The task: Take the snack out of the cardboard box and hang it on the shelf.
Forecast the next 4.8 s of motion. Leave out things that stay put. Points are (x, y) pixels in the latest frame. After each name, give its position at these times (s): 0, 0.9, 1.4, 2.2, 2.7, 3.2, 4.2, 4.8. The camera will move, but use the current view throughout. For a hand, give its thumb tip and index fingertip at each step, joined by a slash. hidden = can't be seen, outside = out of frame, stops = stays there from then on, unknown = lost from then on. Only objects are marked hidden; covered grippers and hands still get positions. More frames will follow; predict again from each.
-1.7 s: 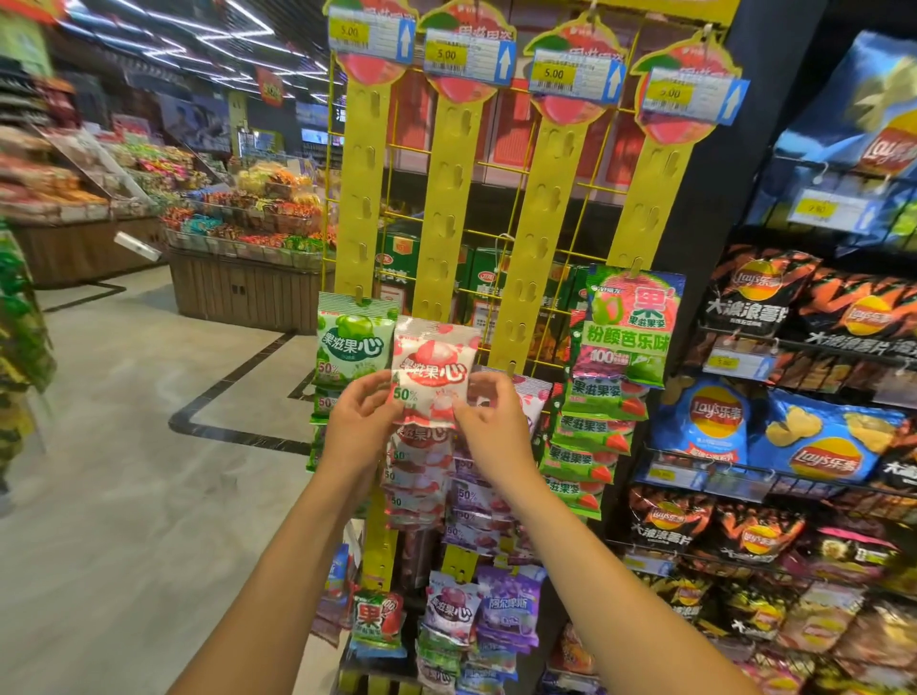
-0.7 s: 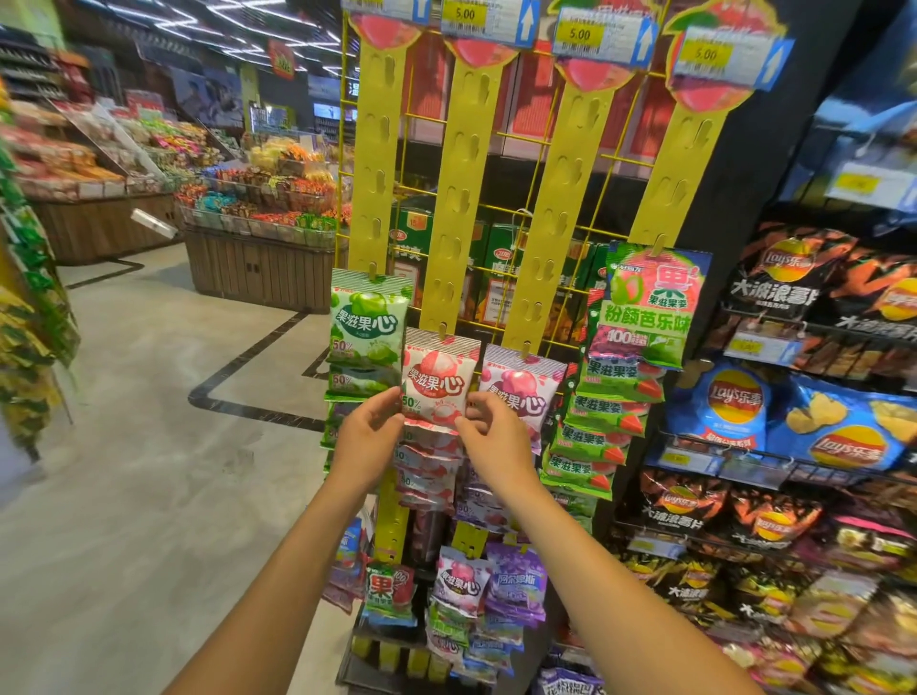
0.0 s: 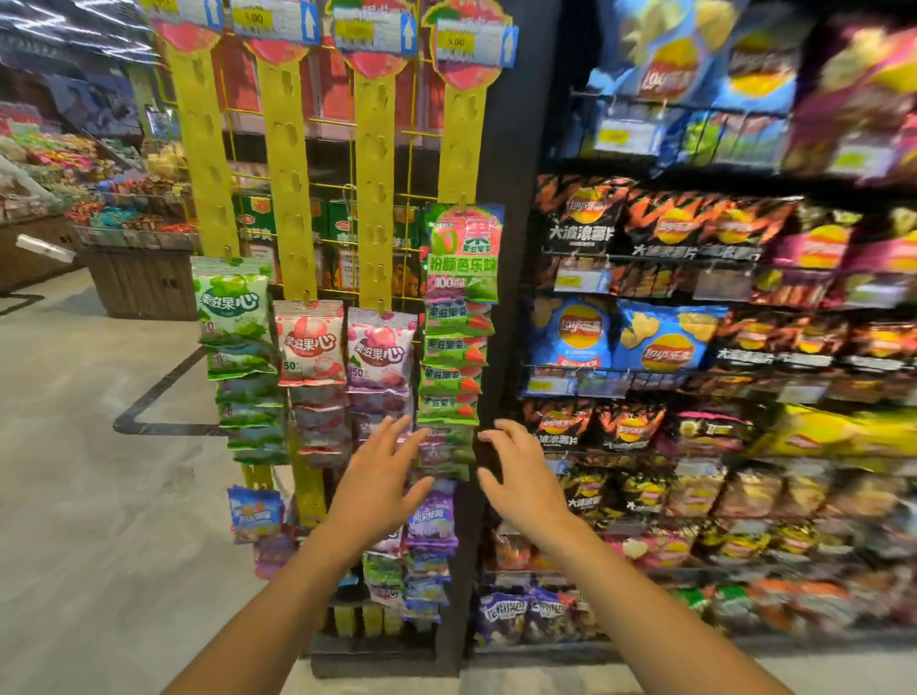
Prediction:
left hand: (434, 475)/(424, 425) (838, 690)/(838, 611) (845, 663)/(857, 607) outside outside outside outside outside
right hand: (481, 464)/(483, 430) outside outside outside outside outside outside outside

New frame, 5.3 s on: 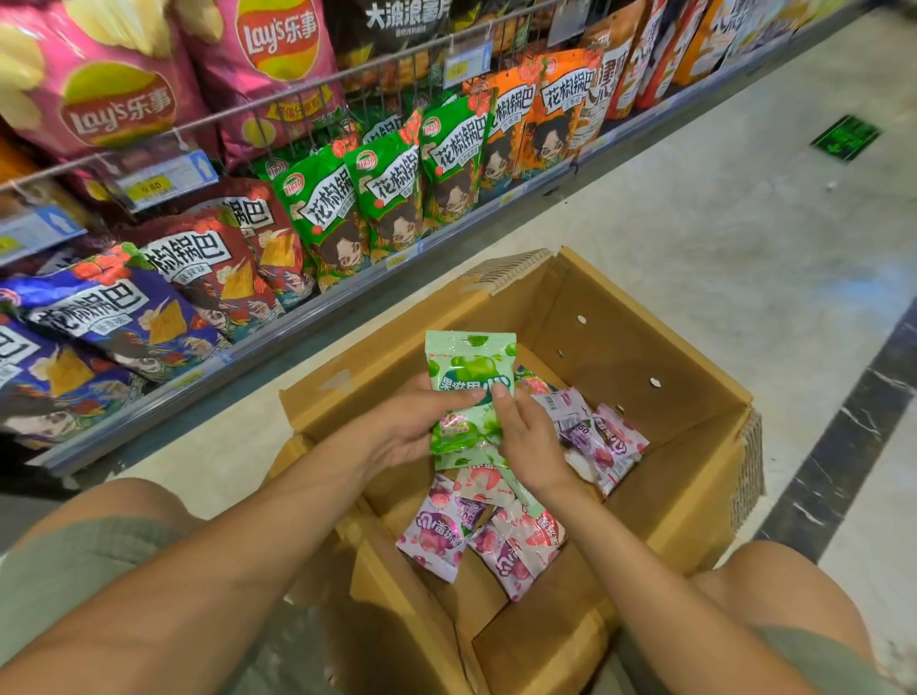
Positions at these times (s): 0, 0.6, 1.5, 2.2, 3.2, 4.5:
green apple gummy packet: (470, 390) (414, 339) (421, 328) (425, 328) outside hidden
pink peach gummy packet: (484, 483) (484, 483) (484, 483) (453, 462) hidden hidden
left hand: (483, 399)/(487, 385) (428, 346)/(424, 329) (432, 332)/(428, 314) (434, 334)/(429, 315) unknown
right hand: (500, 381)/(485, 410) (507, 454)/(492, 445) (524, 443)/(527, 452) (487, 450)/(493, 443) unknown

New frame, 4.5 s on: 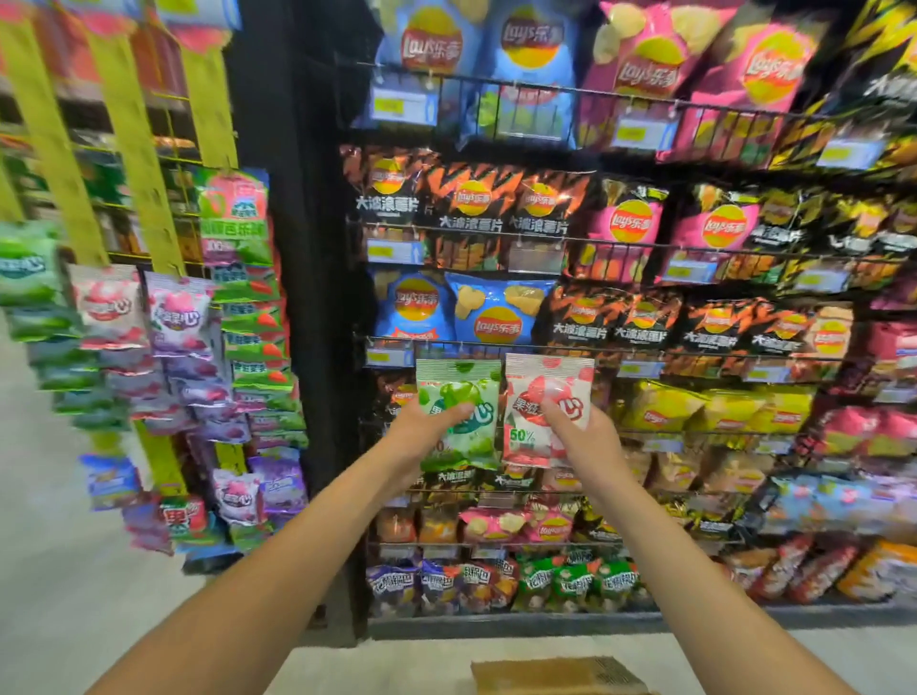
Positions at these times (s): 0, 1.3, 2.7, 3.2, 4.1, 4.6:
green apple gummy packet: (457, 414) (15, 356) (14, 362) (23, 365) (34, 364) (36, 367)
pink peach gummy packet: (546, 411) (87, 317) (81, 266) (63, 262) (67, 251) (85, 249)
left hand: (484, 401)/(474, 392) (30, 345)/(35, 342) (22, 354)/(33, 350) (31, 356)/(43, 351) (40, 356)/(51, 350) (43, 358)/(54, 353)
right hand: (544, 394)/(539, 408) (89, 301)/(115, 303) (97, 257)/(112, 279) (84, 253)/(88, 273) (83, 251)/(93, 246) (92, 241)/(112, 259)

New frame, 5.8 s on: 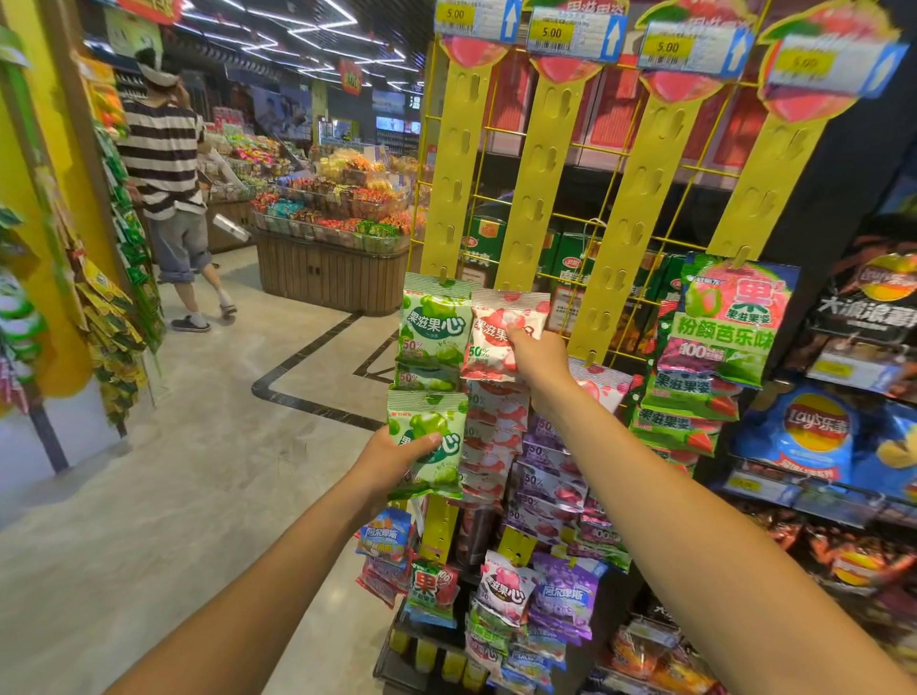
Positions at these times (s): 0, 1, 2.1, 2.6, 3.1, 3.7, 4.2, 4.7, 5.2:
green apple gummy packet: (427, 443) (429, 440) (437, 280) (435, 283) (422, 267) stops
pink peach gummy packet: (506, 335) (506, 341) (556, 322) (538, 342) (529, 360) (523, 321) (511, 346) (510, 351) (518, 347)
left hand: (441, 435)/(440, 426) (443, 432)/(443, 425) (424, 265)/(425, 283) (413, 270)/(394, 252) (493, 257)/(494, 239) (506, 248)/(499, 272) (503, 247)/(494, 276) (498, 257)/(504, 265) (491, 308)/(496, 287)
right hand: (508, 326)/(502, 344) (513, 329)/(506, 350) (562, 307)/(550, 330) (539, 323)/(533, 353) (531, 349)/(527, 370) (532, 301)/(522, 340) (518, 325)/(508, 354) (507, 336)/(507, 361) (519, 378)/(520, 369)

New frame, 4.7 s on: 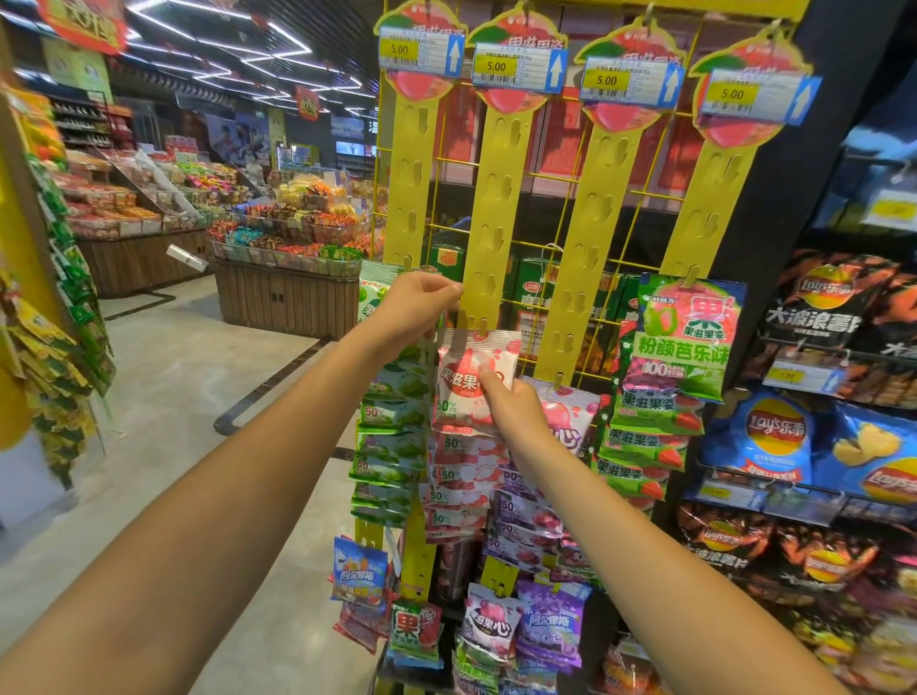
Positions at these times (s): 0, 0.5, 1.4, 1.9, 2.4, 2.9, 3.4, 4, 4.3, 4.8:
left hand: (458, 286)/(465, 293) (454, 338)/(458, 315) (764, 587)/(753, 529) outside outside outside outside outside outside outside
right hand: (473, 365)/(475, 389) (487, 407)/(488, 396) (840, 587)/(829, 551) outside outside outside outside outside outside outside

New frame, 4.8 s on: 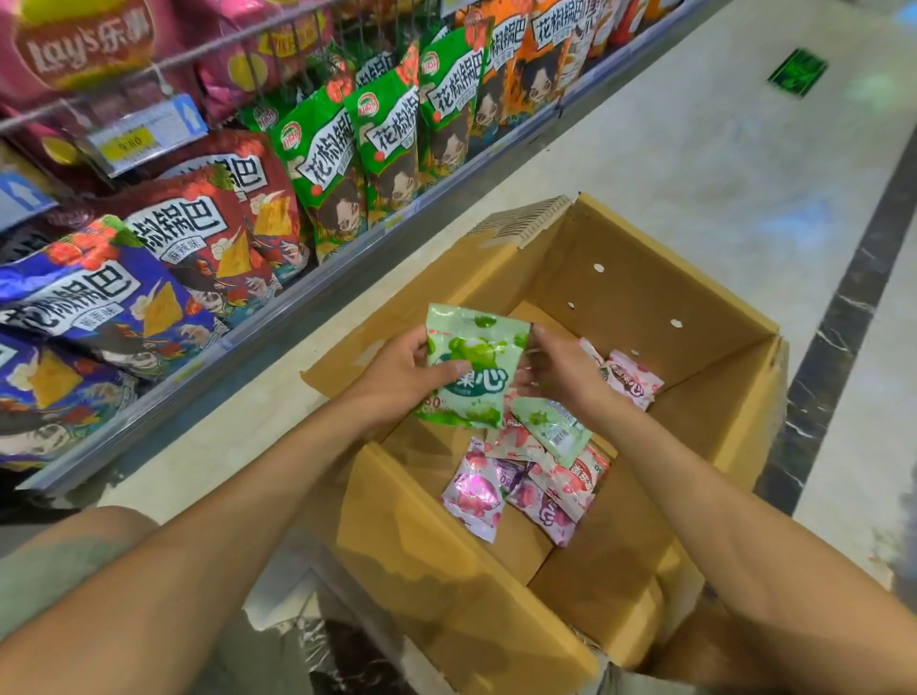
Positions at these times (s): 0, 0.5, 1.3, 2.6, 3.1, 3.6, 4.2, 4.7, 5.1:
green apple gummy packet: (471, 367) (412, 323) (360, 185) hidden hidden hidden hidden hidden hidden
purple grape gummy packet: (476, 490) (478, 504) (537, 375) hidden hidden hidden hidden hidden hidden
left hand: (465, 360)/(462, 338) (420, 333)/(416, 313) (374, 218)/(362, 170) unknown
right hand: (519, 347)/(510, 368) (480, 485)/(455, 467) (542, 393)/(557, 380) unknown

